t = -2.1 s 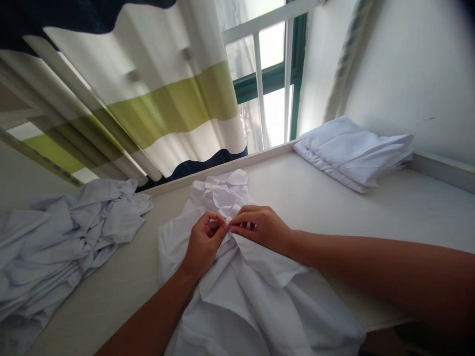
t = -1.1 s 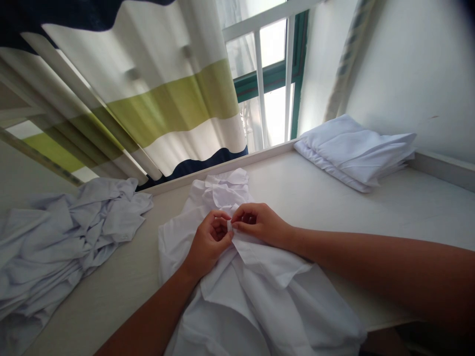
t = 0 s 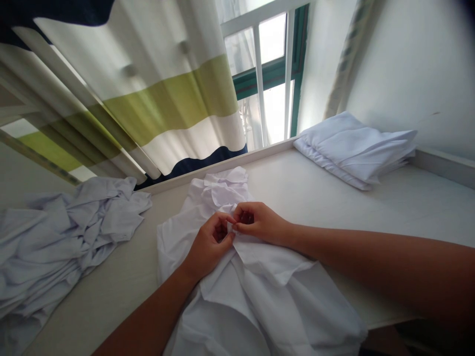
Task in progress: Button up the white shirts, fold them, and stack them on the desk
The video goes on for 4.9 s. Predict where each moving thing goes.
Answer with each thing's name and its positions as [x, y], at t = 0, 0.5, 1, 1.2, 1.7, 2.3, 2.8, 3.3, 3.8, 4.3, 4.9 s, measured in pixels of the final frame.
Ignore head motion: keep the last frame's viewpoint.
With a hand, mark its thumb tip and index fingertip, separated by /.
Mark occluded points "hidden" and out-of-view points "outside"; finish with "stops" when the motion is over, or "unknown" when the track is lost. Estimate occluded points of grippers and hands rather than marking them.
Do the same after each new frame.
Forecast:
white button-up shirt: [244, 275] [244, 274] [244, 275] [242, 275] [242, 270] [231, 280] outside [235, 322] outside hidden outside
left hand: [237, 232]/[235, 224] [237, 232]/[233, 222] [233, 228]/[227, 218] [235, 228]/[228, 217] [238, 235]/[233, 215] [168, 272]/[164, 275] outside [168, 257]/[176, 246] outside/[14, 330] unknown
right hand: [235, 228]/[236, 226] [234, 227]/[236, 225] [233, 230]/[234, 226] [232, 233]/[235, 226] [233, 211]/[237, 215] [272, 250]/[271, 244] [355, 275]/[342, 242] [268, 222]/[272, 217] [358, 169]/[368, 129] unknown

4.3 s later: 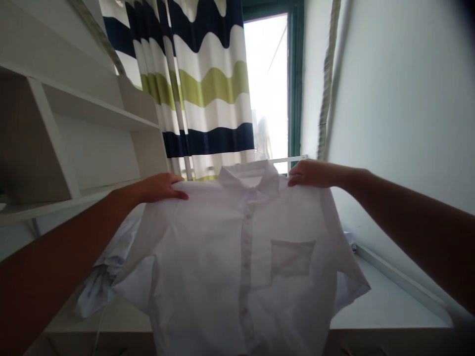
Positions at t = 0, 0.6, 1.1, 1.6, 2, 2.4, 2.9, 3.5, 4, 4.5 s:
white button-up shirt: [245, 292] [248, 297] [239, 263] [242, 282] [239, 259] [241, 272] [238, 266] [239, 272] [239, 274] [236, 277]
left hand: [189, 197]/[182, 192] [198, 240]/[199, 243] [208, 217]/[204, 217] [216, 233]/[209, 241] [213, 210]/[210, 210] [214, 223]/[208, 227] [212, 216]/[210, 217] [214, 272]/[218, 264] [234, 269]/[236, 256] [230, 274]/[233, 260]
right hand: [286, 183]/[293, 182] [278, 223]/[274, 228] [259, 206]/[256, 204] [258, 233]/[263, 234] [256, 204]/[257, 205] [255, 220]/[257, 220] [258, 216]/[262, 215] [285, 254]/[289, 257] [285, 232]/[286, 233] [305, 246]/[312, 234]

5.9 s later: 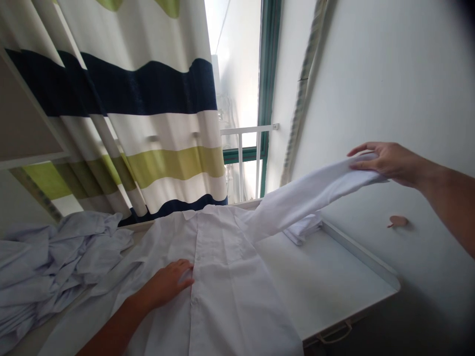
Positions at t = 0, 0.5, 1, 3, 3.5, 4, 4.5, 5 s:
white button-up shirt: [200, 287] [202, 286] [199, 286] [204, 288] [202, 284] [201, 286] [207, 270] [215, 266]
left hand: [194, 280]/[195, 267] [203, 275]/[205, 259] [245, 318]/[249, 283] unknown
right hand: [346, 166]/[347, 157] [354, 179]/[354, 176] [354, 170]/[355, 168] [254, 225]/[255, 228] [246, 243]/[251, 220] [257, 240]/[248, 225] [256, 242]/[248, 225] [256, 238]/[251, 222]

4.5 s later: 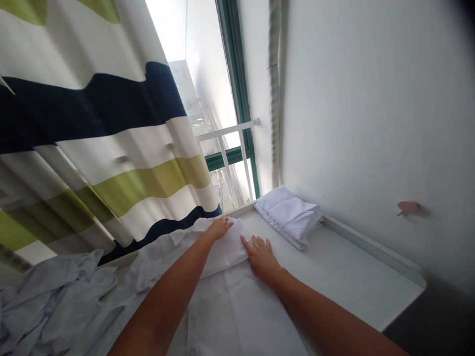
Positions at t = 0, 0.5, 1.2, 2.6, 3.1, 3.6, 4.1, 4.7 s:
white button-up shirt: [204, 302] [213, 295] [200, 322] [193, 346] [193, 345] [198, 330] [197, 327] [200, 326]
left hand: [232, 222]/[229, 222] [250, 217]/[246, 218] [176, 271]/[176, 258] outside outside unknown
right hand: [254, 256]/[243, 237] [254, 251]/[246, 233] [247, 262]/[239, 251] [242, 265]/[238, 254] [242, 265]/[238, 256] [242, 266]/[237, 258] [240, 250]/[237, 249] [235, 244]/[239, 235]

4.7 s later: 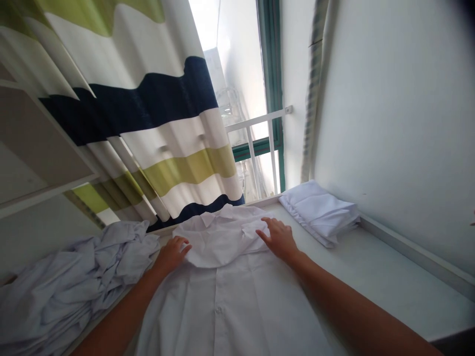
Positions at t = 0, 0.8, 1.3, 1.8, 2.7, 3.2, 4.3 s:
white button-up shirt: [223, 292] [227, 295] [228, 295] [224, 294] [228, 297] [233, 321] [227, 319]
left hand: [191, 247]/[189, 243] [168, 273]/[165, 264] [168, 265]/[167, 263] [166, 269]/[165, 268] [158, 287]/[158, 290] [147, 316]/[146, 310] [152, 268]/[150, 274]
right hand: [257, 231]/[261, 223] [260, 233]/[267, 219] [255, 218]/[256, 218] [262, 221]/[264, 217] [265, 241]/[268, 233] [270, 248]/[279, 241] [261, 237]/[267, 236]

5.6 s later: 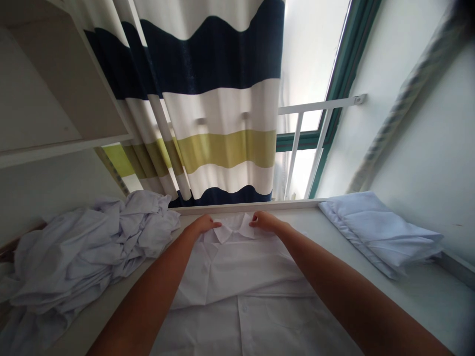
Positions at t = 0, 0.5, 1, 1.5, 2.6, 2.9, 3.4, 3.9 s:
white button-up shirt: [240, 307] [246, 300] [251, 328] [251, 328] outside outside outside outside
left hand: [222, 224]/[216, 227] [228, 221]/[224, 217] unknown
right hand: [251, 223]/[255, 222] [259, 226]/[260, 214] outside unknown

